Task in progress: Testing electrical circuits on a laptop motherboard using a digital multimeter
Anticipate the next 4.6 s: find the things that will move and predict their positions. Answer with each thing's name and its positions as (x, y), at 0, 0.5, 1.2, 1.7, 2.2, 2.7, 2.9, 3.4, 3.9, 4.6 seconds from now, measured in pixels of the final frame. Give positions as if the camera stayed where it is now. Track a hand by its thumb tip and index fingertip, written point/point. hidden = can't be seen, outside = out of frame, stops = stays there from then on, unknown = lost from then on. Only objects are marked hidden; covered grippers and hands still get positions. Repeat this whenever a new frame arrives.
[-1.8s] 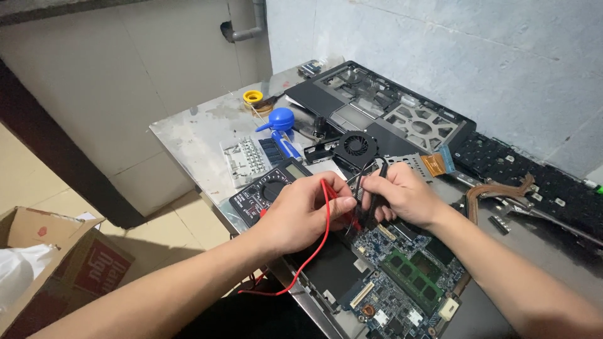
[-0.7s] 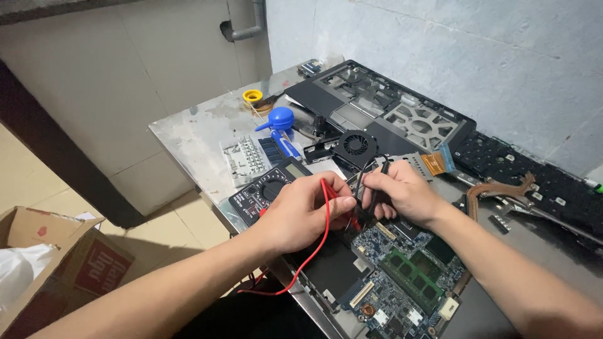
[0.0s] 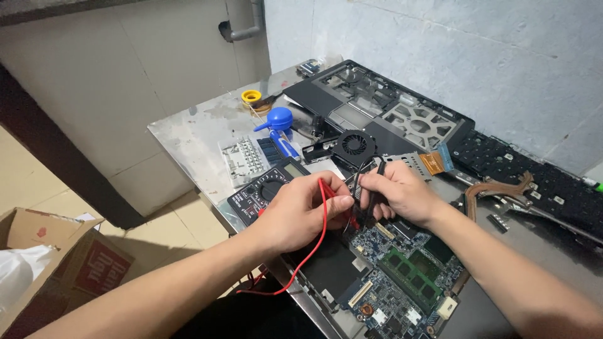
red multimeter probe: (340, 206) (341, 207) (341, 208) (342, 208) (342, 208) (342, 208) (342, 208) (341, 208) (342, 208) (280, 159)
left hand: (353, 202)/(349, 205) (352, 202)/(349, 204) (352, 203)/(349, 204) (354, 203)/(349, 204) (354, 203)/(349, 205) (354, 203)/(349, 205) (354, 203)/(349, 205) (354, 203)/(349, 206) (354, 203)/(349, 205) (290, 170)/(289, 160)
right hand: (359, 178)/(361, 206) (358, 177)/(361, 206) (357, 177)/(361, 206) (358, 177)/(361, 206) (357, 177)/(360, 205) (357, 177)/(360, 205) (358, 178)/(361, 206) (357, 177)/(361, 206) (359, 177)/(361, 204) (340, 189)/(330, 193)

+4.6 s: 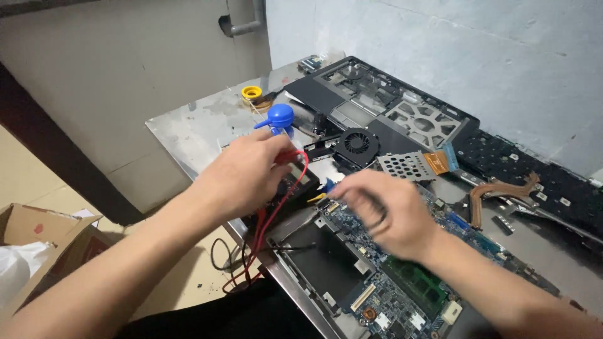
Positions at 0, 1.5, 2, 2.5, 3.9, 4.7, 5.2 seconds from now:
red multimeter probe: (281, 157) (278, 174) (277, 176) (282, 174) (289, 172) (349, 173) (359, 186)
black multimeter probe: (363, 196) (325, 203) (360, 164) (375, 160) (335, 188) (398, 197) (394, 198)
left hand: (291, 168)/(290, 159) (279, 188)/(268, 180) (279, 189)/(274, 181) (287, 185)/(284, 172) (293, 192)/(281, 181) (369, 154)/(362, 180) (372, 169)/(360, 160)
right hand: (343, 189)/(332, 193) (317, 216)/(309, 219) (362, 156)/(341, 156) (397, 135)/(364, 154) (330, 189)/(317, 190) (388, 175)/(382, 200) (374, 176)/(377, 210)

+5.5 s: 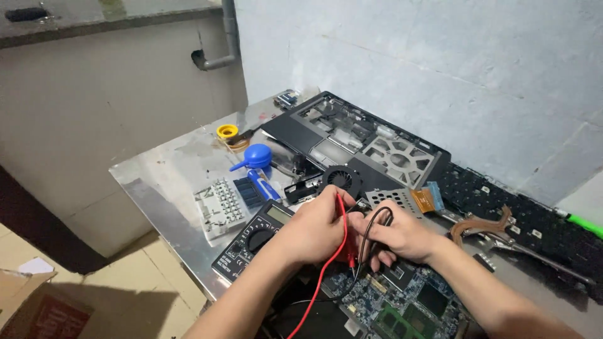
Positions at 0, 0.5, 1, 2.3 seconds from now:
left hand: (359, 222)/(351, 209) (359, 232)/(354, 222) (359, 227)/(348, 222) (354, 231)/(345, 225)

